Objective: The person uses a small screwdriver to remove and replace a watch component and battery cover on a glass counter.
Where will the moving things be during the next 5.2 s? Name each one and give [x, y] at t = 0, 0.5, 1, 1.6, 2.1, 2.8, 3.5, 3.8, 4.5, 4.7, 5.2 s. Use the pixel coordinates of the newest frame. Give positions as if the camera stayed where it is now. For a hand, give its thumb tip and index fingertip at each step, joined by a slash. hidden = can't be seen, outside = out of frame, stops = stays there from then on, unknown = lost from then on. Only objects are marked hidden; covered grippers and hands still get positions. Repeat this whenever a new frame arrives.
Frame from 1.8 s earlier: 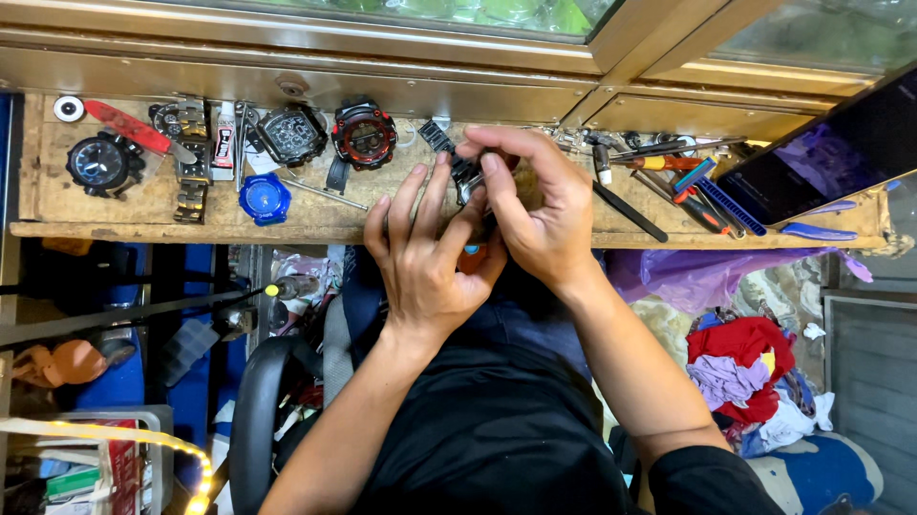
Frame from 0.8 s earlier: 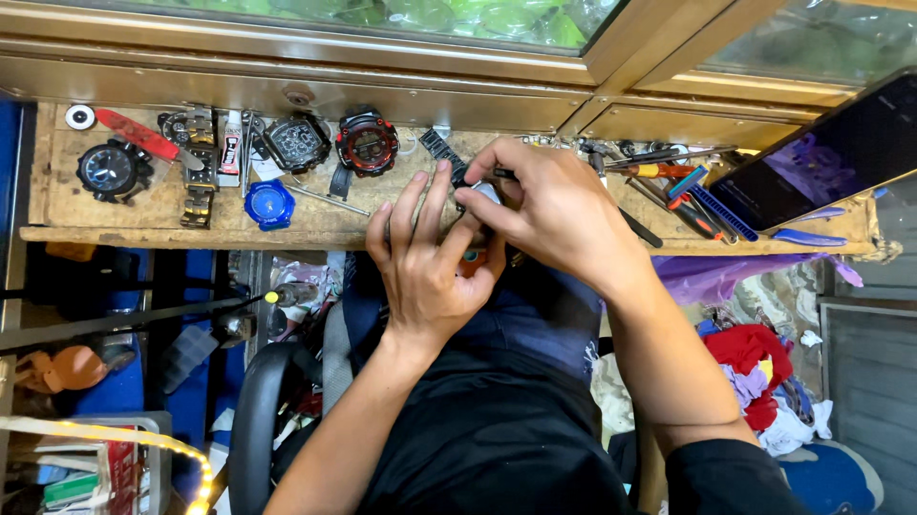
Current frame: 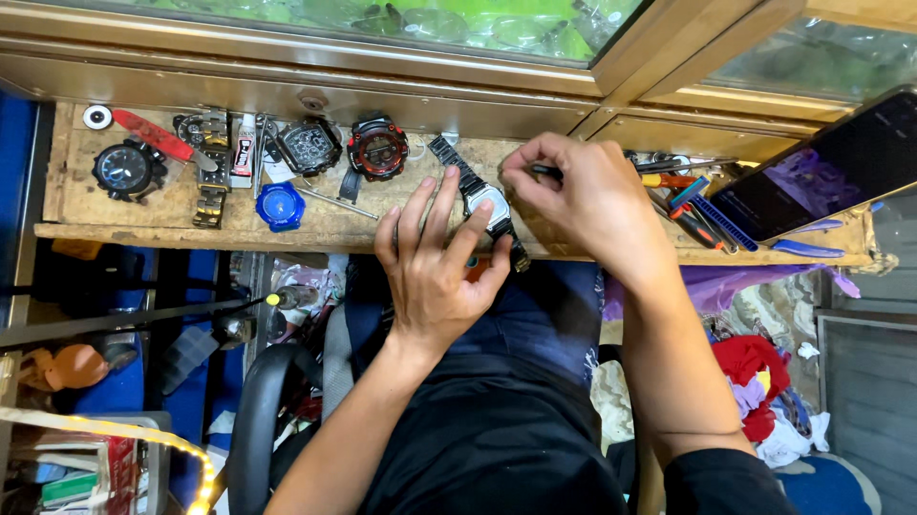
black metal-band wristwatch: [486, 206] [488, 209] [486, 205] [490, 208] [485, 209] [488, 210] [495, 206] [494, 204] [462, 185] [462, 185] [488, 212]
small black screwdriver: [543, 172] [537, 184] [530, 198] [570, 183] [513, 189] [514, 183] [564, 158] [577, 152] [562, 172] [558, 178] [547, 194]
white square watch movement module: hidden hidden hidden [490, 207] [483, 209] [487, 208] [520, 177] [545, 178] [524, 209] [527, 211] [498, 204]
left hand: [505, 233]/[494, 208] [497, 238]/[478, 192] [505, 246]/[466, 182] [512, 237]/[468, 182] [510, 240]/[472, 187] [508, 238]/[474, 188] [519, 229]/[477, 183] [520, 229]/[471, 175] [530, 221]/[522, 186] [523, 221]/[521, 193] [491, 237]/[467, 192]
right hand: [513, 176]/[511, 181] [488, 220]/[496, 177] [486, 216]/[488, 198] [530, 191]/[530, 173] [488, 202]/[499, 193] [492, 199]/[501, 184] [539, 167]/[537, 156] [565, 156]/[556, 154] [549, 196]/[529, 186] [537, 217]/[523, 192] [499, 227]/[498, 189]

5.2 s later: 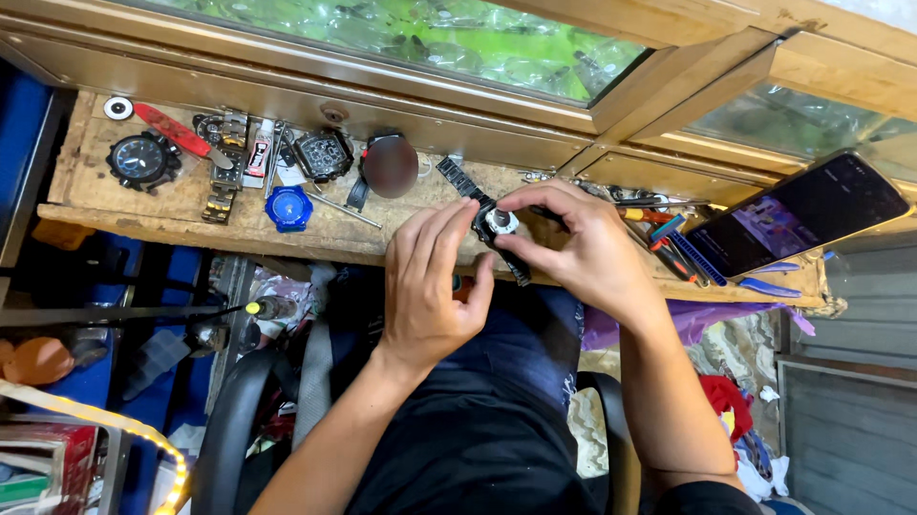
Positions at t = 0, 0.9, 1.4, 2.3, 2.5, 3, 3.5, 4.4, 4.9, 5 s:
small black screwdriver: [546, 215] [552, 215] [542, 193] [553, 202] [546, 206] [540, 205] [537, 212] [533, 197] [520, 205] hidden
left hand: [492, 251]/[474, 206] [506, 257]/[480, 207] [505, 254]/[480, 206] [504, 252]/[500, 219] [504, 252]/[508, 222] [500, 251]/[506, 223] [500, 252]/[509, 220] [503, 254]/[501, 220] stops
right hand: [499, 242]/[501, 207] [500, 239]/[498, 207] [504, 238]/[503, 215] [546, 207]/[530, 177] [541, 210]/[538, 184] [536, 209]/[531, 188] [510, 212]/[552, 219] [518, 192]/[545, 198] [510, 202]/[547, 203] [500, 198]/[550, 209]

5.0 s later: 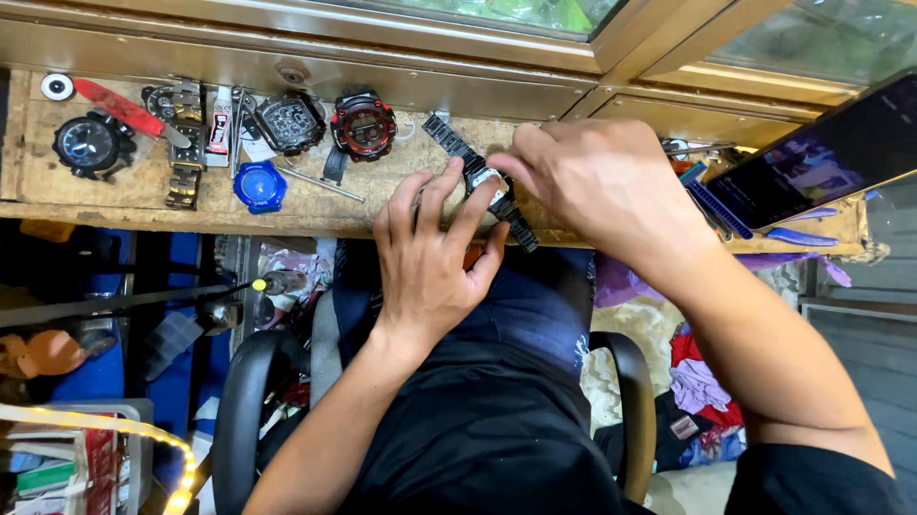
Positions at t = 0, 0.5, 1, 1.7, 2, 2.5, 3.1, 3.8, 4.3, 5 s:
left hand: [500, 223]/[494, 182] [503, 226]/[494, 183] [505, 225]/[496, 186] [506, 225]/[496, 185] [508, 225]/[497, 183] [506, 227]/[498, 182] [506, 224]/[498, 181] [505, 223]/[469, 175] [507, 224]/[470, 176] [507, 221]/[474, 182]
right hand: [491, 159]/[549, 167] [498, 170]/[542, 157] [535, 169]/[539, 166] [540, 173]/[538, 167] [507, 161]/[536, 162] [509, 166]/[539, 158] [502, 159]/[526, 149] [486, 151]/[533, 153] [491, 161]/[523, 155] [495, 158]/[522, 146]

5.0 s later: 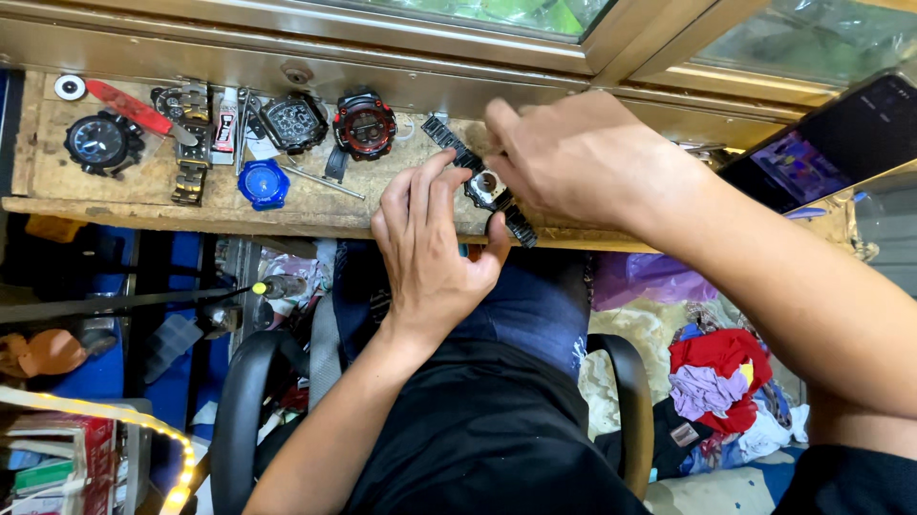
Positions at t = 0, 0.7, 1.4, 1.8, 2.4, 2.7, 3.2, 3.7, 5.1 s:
right hand: [489, 157]/[515, 146] [492, 171]/[502, 156] [476, 164]/[512, 181] [465, 168]/[508, 166] [476, 155]/[517, 161] [493, 175]/[532, 172] [484, 180]/[524, 175] [503, 205]/[507, 174] [498, 190]/[533, 173]

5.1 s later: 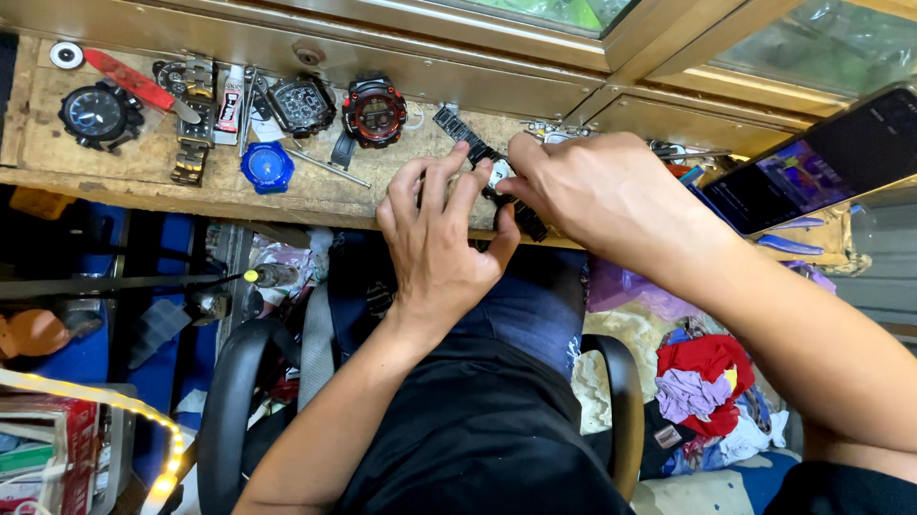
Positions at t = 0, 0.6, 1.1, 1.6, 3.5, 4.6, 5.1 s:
black metal-band wristwatch: [497, 176] [497, 178] [501, 180] [482, 184] [477, 178] stops
silver watch case back: [556, 139] [556, 139] [558, 142] [560, 146] [493, 177] [483, 180] [482, 174]
left hand: [506, 210]/[486, 169] [510, 212]/[488, 172] [504, 214]/[485, 177] [487, 217]/[469, 174] unknown
right hand: [505, 183]/[542, 168] [535, 189]/[528, 163] [520, 161]/[552, 161] [600, 157]/[583, 133] [501, 183]/[493, 186] [495, 193]/[495, 179] [495, 184]/[493, 173]

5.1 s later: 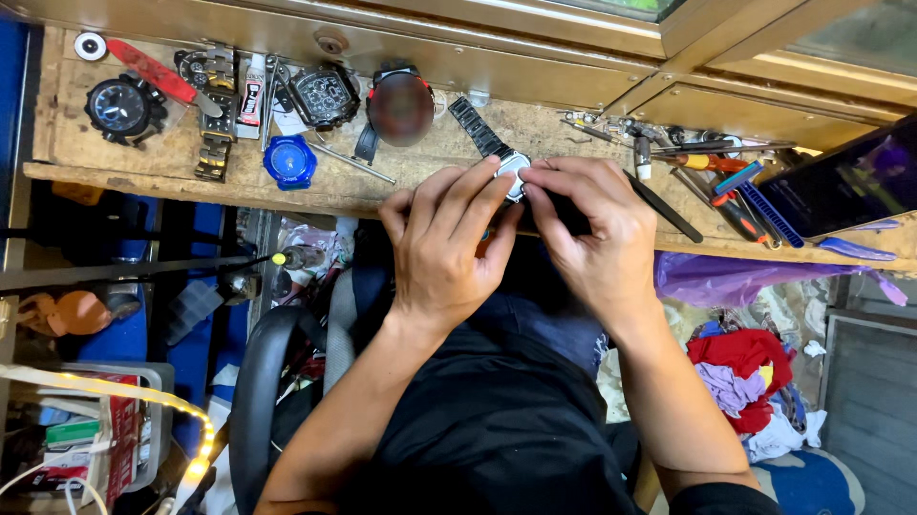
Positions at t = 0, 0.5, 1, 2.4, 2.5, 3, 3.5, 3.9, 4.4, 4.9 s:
left hand: [519, 200]/[510, 176] [517, 200]/[518, 179] [518, 198]/[523, 184] stops
right hand: [527, 185]/[525, 173] [533, 179]/[529, 172] [529, 180]/[527, 172] [555, 153]/[555, 147] [556, 154]/[556, 149] [553, 181]/[555, 169] [550, 187]/[545, 176] [548, 189]/[543, 177] stops

